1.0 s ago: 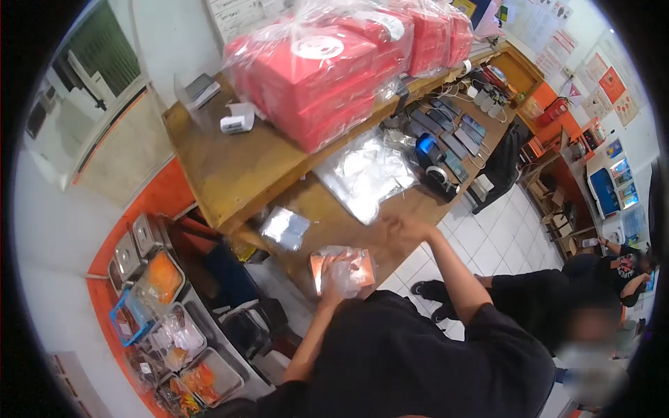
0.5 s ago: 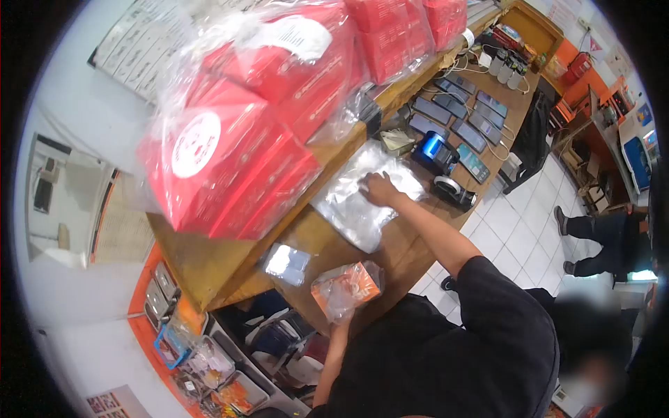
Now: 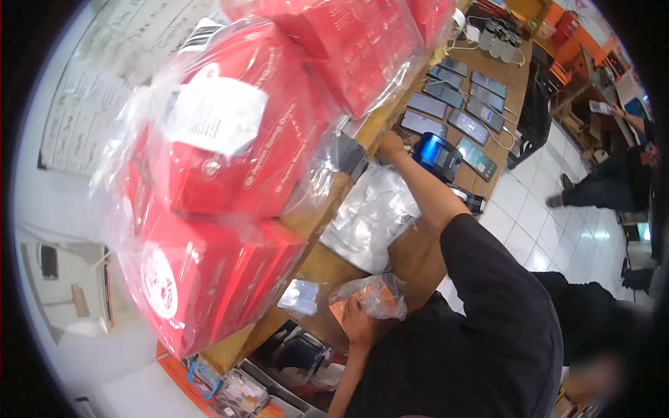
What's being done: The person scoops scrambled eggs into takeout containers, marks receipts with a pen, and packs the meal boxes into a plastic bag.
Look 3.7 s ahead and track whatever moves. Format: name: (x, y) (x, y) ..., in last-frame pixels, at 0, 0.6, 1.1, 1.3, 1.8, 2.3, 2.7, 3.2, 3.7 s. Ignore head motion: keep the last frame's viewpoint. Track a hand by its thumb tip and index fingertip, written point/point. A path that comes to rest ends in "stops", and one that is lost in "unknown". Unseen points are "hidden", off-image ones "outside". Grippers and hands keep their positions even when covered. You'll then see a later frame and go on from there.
orange meal box in a clear plastic bag: (368, 300) (369, 300) (366, 304) (368, 301) (371, 301) (381, 308) (379, 316) (370, 317) (367, 322)
left hand: (371, 309)/(366, 301) (359, 317)/(360, 312) (361, 321)/(357, 316) (365, 317)/(362, 314) (366, 318)/(363, 316) (379, 318)/(377, 313) (379, 329)/(377, 324) stops
right hand: (377, 144)/(379, 139) (381, 143)/(377, 138) (495, 117)/(492, 117) (489, 118)/(490, 119) (475, 139)/(472, 139) (389, 316)/(387, 313) (388, 323)/(383, 316) (386, 323)/(378, 318) (384, 320)/(379, 309)

